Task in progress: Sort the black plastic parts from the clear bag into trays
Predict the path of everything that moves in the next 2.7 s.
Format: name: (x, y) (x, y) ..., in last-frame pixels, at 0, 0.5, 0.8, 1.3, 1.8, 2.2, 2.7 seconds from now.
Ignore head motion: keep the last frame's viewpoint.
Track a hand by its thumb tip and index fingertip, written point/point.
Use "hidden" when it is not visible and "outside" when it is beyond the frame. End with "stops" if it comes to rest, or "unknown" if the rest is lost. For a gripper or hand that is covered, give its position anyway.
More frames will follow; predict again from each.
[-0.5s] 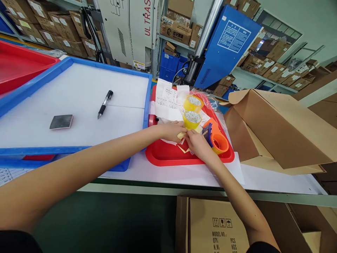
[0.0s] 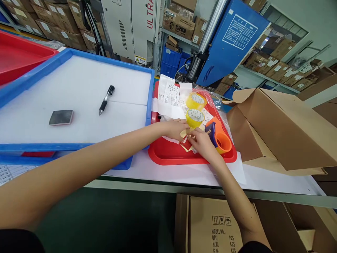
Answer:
right hand: (190, 136)/(186, 136) (189, 136)/(187, 137) (189, 135)/(188, 137) (190, 135)/(187, 136) (189, 135)/(188, 137) (190, 139)/(189, 140) (191, 142)/(189, 143)

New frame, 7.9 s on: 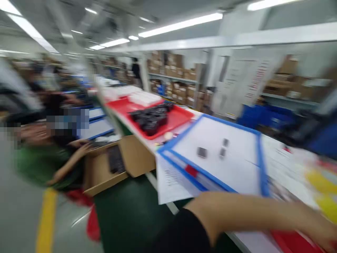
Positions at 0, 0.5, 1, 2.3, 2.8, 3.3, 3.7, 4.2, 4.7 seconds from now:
yellow backing sheet with red label: hidden hidden outside outside outside outside (138, 203) (196, 136) (199, 140)
black pen: (224, 148) (224, 148) (224, 148) (220, 156) (213, 189) outside (193, 225) (211, 131) (217, 130)

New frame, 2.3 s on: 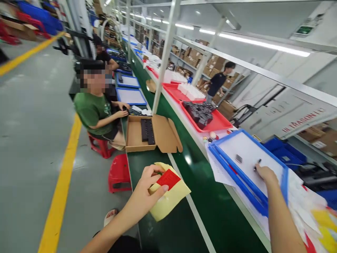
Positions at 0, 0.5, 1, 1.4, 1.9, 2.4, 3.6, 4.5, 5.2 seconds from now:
yellow backing sheet with red label: (167, 190) (168, 203) (240, 199) (238, 168) (248, 144) (246, 147) stops
black pen: (258, 165) (262, 183) (274, 226) (265, 193) (257, 144) stops
left hand: (167, 183)/(169, 189) (169, 185)/(164, 197) (238, 187)/(232, 189) (228, 161)/(224, 151) (243, 147)/(245, 143) (242, 148)/(243, 143) stops

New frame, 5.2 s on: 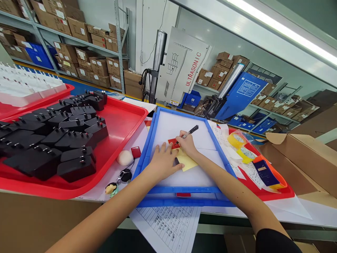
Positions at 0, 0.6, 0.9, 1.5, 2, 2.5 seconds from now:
black pen: (187, 134) (188, 134) (187, 134) (188, 133) (195, 133) (185, 140)
right hand: (178, 138)/(183, 140) (179, 138)/(184, 140) (179, 138)/(184, 140) (179, 138)/(184, 140) (184, 132)/(187, 134) (184, 132)/(185, 128)

